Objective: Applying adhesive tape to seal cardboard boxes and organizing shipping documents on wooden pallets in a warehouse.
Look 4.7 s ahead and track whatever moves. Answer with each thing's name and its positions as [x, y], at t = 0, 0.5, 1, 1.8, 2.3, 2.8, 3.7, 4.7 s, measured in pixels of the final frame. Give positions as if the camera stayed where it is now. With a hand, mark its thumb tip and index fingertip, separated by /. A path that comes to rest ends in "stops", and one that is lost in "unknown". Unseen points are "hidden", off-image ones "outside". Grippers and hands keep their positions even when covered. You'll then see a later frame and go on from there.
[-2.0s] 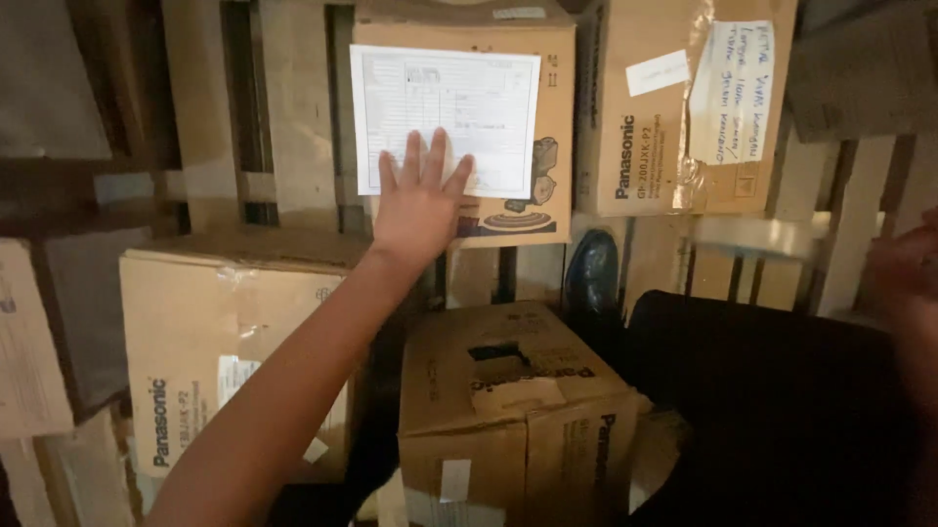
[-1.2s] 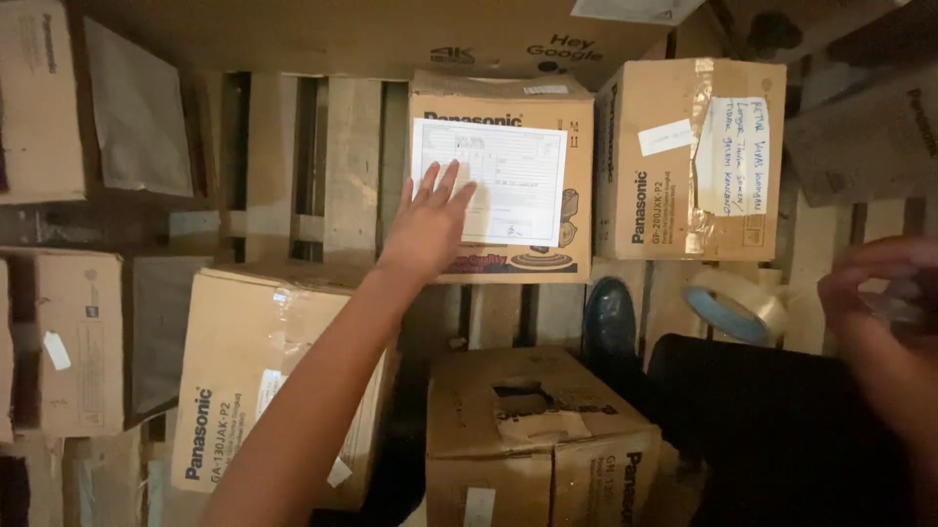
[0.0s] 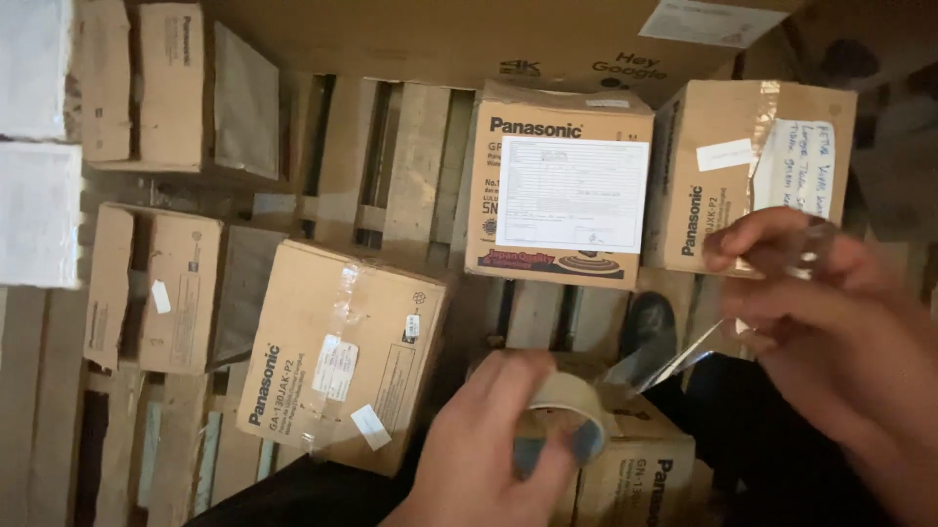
roll of clear tape with blue core: [554, 422] [523, 447] [460, 465] [464, 474] [477, 474] [470, 472] [438, 387] [482, 352]
clear and silver pen: [806, 252] [748, 280] [678, 350] [618, 384] [608, 379] [608, 378] [651, 320] [770, 248]
left hand: [562, 417]/[556, 362] [540, 413]/[539, 377] [492, 414]/[494, 382] [495, 418]/[501, 398] [509, 419]/[516, 399] [504, 417]/[507, 400] [433, 336]/[456, 358] [441, 349]/[456, 368]
right hand: [727, 297]/[738, 257] [731, 318]/[724, 301] [629, 381]/[616, 325] [558, 378]/[568, 348] [533, 390]/[566, 330] [555, 363]/[557, 341] [612, 326]/[585, 309] [716, 278]/[697, 267]

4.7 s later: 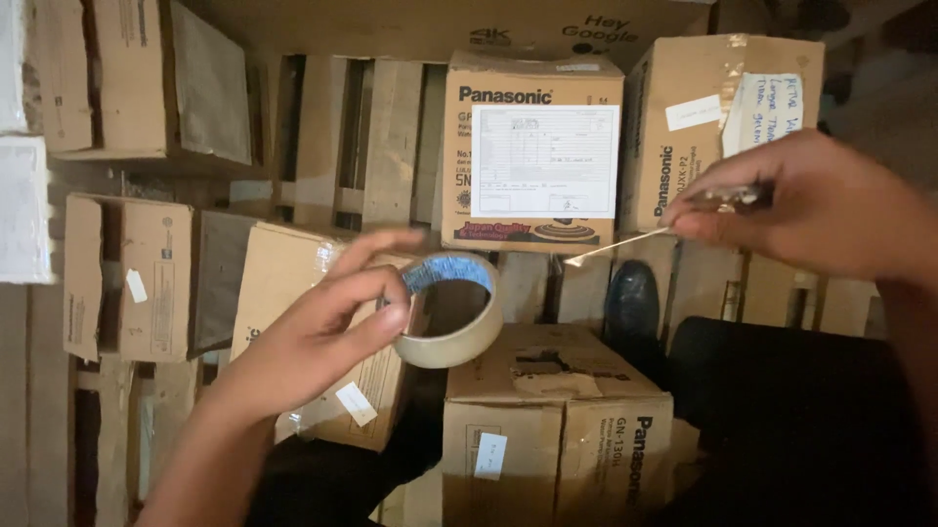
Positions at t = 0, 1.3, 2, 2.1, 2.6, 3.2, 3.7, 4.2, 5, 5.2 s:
roll of clear tape with blue core: [444, 310] [389, 89] [340, 98] [345, 92] [405, 94] hidden hidden hidden hidden hidden
clear and silver pen: [728, 196] [641, 82] [568, 88] [584, 84] [642, 96] [628, 97] [626, 92] [625, 97] [611, 106] [603, 106]
left hand: [400, 307]/[421, 329] [436, 89]/[396, 110] [386, 90]/[356, 118] [390, 84]/[362, 111] [440, 97]/[420, 97] [462, 103]/[436, 99] [469, 97]/[443, 100] [478, 100]/[445, 101] [471, 107]/[451, 104] [470, 107]/[448, 103]
right hand: [676, 229]/[661, 222] [612, 119]/[616, 91] [549, 145]/[561, 83] [557, 121]/[573, 78] [615, 102]/[625, 109] [614, 109]/[627, 110] [619, 108]/[625, 108] [622, 110]/[631, 110] [632, 119]/[631, 128] [632, 117]/[629, 130]

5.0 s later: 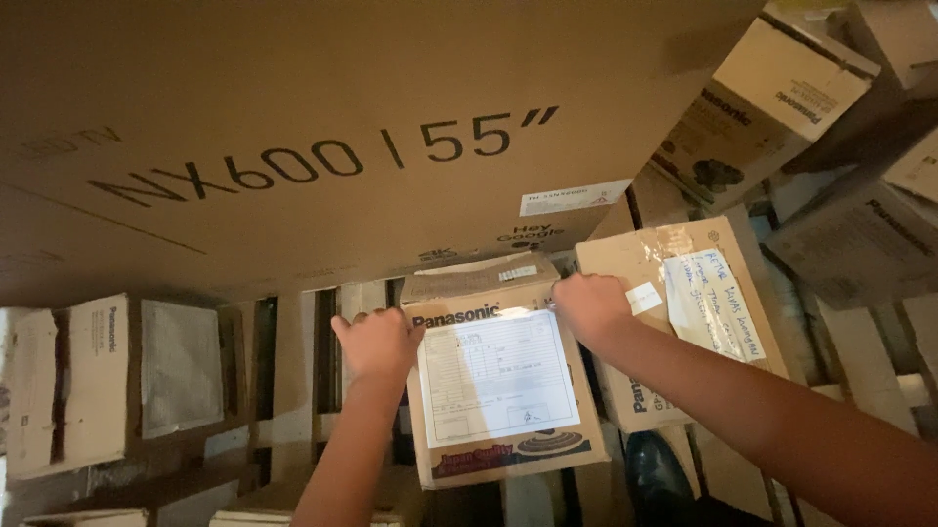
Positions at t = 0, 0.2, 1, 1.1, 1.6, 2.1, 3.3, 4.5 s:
roll of clear tape with blue core: hidden hidden hidden hidden hidden [376, 333] [375, 341] [354, 347]
clear and silver pen: [553, 303] [545, 305] [545, 293] [543, 299] [492, 308] [442, 321] [413, 342] [417, 313]
left hand: [419, 336]/[399, 338] [418, 337]/[397, 337] [418, 337]/[395, 338] [416, 338]/[394, 340] [405, 329]/[390, 341] [393, 337]/[388, 348] [388, 337]/[394, 330] [365, 348]/[370, 348]
right hand: [576, 311]/[579, 319] [575, 310]/[577, 322] [545, 303]/[560, 311] [546, 305]/[563, 312] [485, 314]/[500, 306] [457, 326]/[450, 322] [419, 352]/[425, 353] [410, 337]/[426, 315]

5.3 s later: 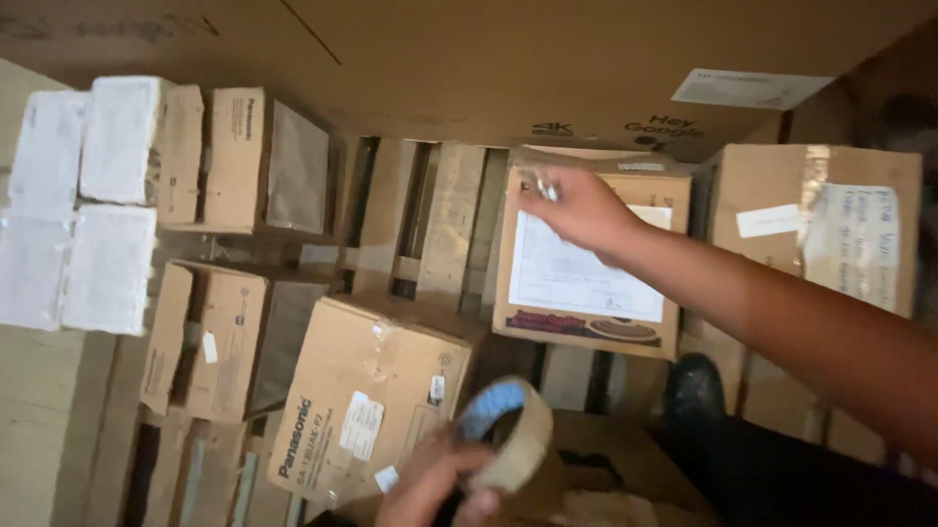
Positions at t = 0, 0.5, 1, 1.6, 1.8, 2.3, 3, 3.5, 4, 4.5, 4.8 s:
roll of clear tape with blue core: [503, 436] [503, 485] [508, 481] [519, 477] [515, 473] [512, 456] [538, 513] outside outside [510, 430] [492, 356]
clear and silver pen: [545, 187] [637, 506] [655, 486] [622, 463] [620, 465] [625, 482] [621, 462] [645, 493] [663, 515] [752, 350] [737, 318]
left hand: [489, 485]/[492, 457] outside/[510, 498] outside/[538, 507] outside/[550, 510] outside/[545, 497] [543, 496]/[526, 454] outside/[576, 493] outside/[609, 517] outside [473, 434]/[493, 415] [459, 342]/[475, 332]
right hand: [520, 198]/[538, 210] [552, 526]/[584, 505] [569, 481]/[639, 511] [574, 460]/[601, 469] [578, 463]/[604, 473] [574, 485]/[607, 493] [575, 496]/[585, 489] outside/[623, 525] outside [676, 372]/[715, 361] [683, 322]/[721, 315]

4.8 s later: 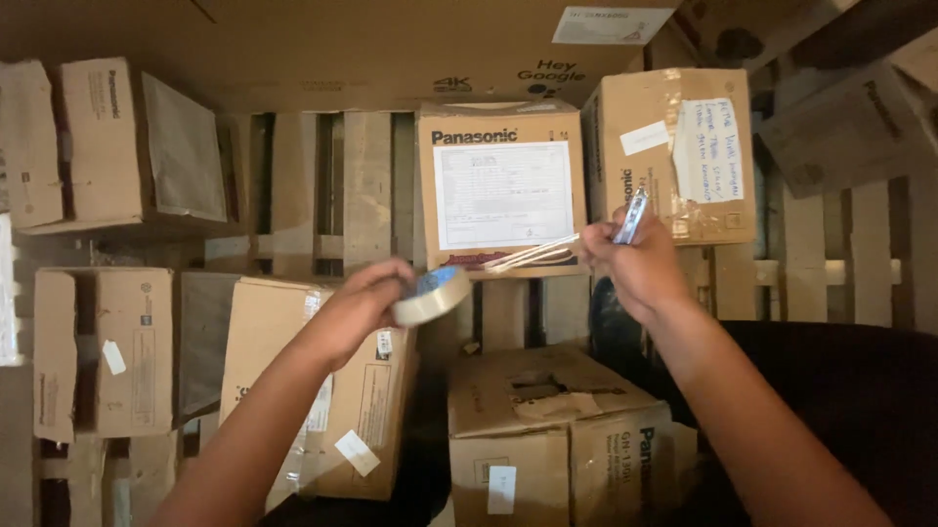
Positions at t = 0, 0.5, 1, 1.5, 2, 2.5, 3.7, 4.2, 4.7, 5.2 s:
roll of clear tape with blue core: [431, 296] [413, 258] [404, 256] [416, 250] [414, 251] [415, 249] [422, 250] [420, 246] [408, 245] [408, 246]
clear and silver pen: [632, 218] [625, 224] [628, 234] [616, 239] [607, 244] [604, 248] [510, 246] [466, 244] [481, 241] [488, 238]
left hand: [397, 288]/[411, 277] [420, 261]/[399, 273] [428, 257]/[411, 263] [444, 250]/[422, 249] [445, 250]/[428, 248] [446, 251]/[427, 245] [448, 251]/[424, 252] [449, 249]/[419, 249] [422, 255]/[417, 251] [422, 257]/[417, 254]
right hand: [591, 231]/[619, 218] [588, 236]/[619, 231] [593, 236]/[616, 238] [589, 239]/[604, 245] [588, 238]/[598, 249] [588, 241]/[598, 250] [511, 252]/[513, 250] [476, 243]/[474, 246] [479, 240]/[483, 244] [475, 245]/[490, 244]

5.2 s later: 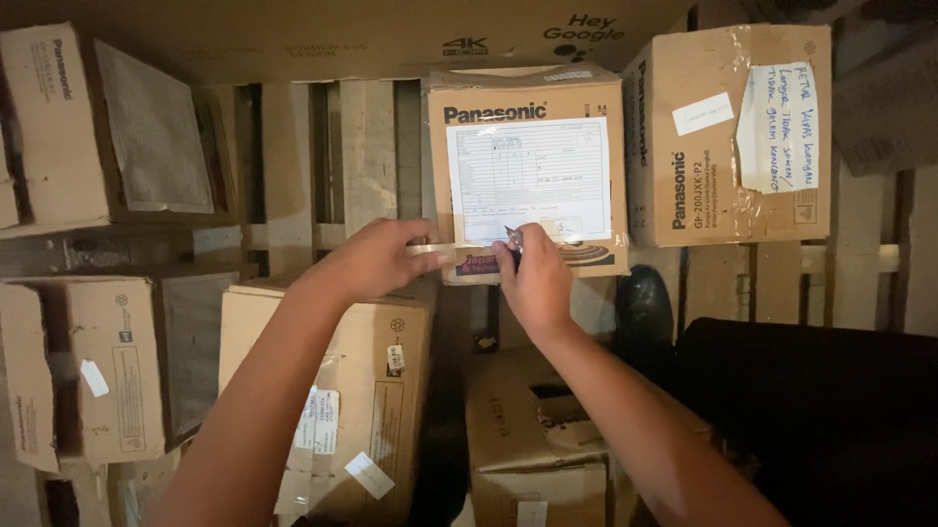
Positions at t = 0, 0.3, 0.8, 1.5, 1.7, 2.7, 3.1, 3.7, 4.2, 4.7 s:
roll of clear tape with blue core: [421, 252] [413, 255] [412, 255] [412, 254] [412, 253] [413, 253] [420, 257] [444, 255] [395, 236] [379, 242]
clear and silver pen: [513, 237] [515, 236] [494, 237] [478, 228] [471, 230] [449, 257] [457, 266] [489, 231] [490, 234] [466, 240]
left hand: [438, 265]/[432, 260] [435, 265]/[425, 260] [433, 266]/[422, 260] [435, 256]/[425, 259] [435, 259]/[424, 260] [431, 261]/[427, 258] [433, 251]/[444, 235] [459, 259]/[467, 246] [406, 240]/[412, 219] [398, 242]/[398, 234]
right hand: [498, 245]/[515, 244] [498, 246]/[516, 242] [479, 246]/[498, 242] [465, 248]/[485, 239] [457, 248]/[475, 240] [450, 269]/[453, 275] [454, 278]/[460, 280] [480, 236]/[498, 240] [472, 250]/[484, 225] [462, 255]/[475, 251]

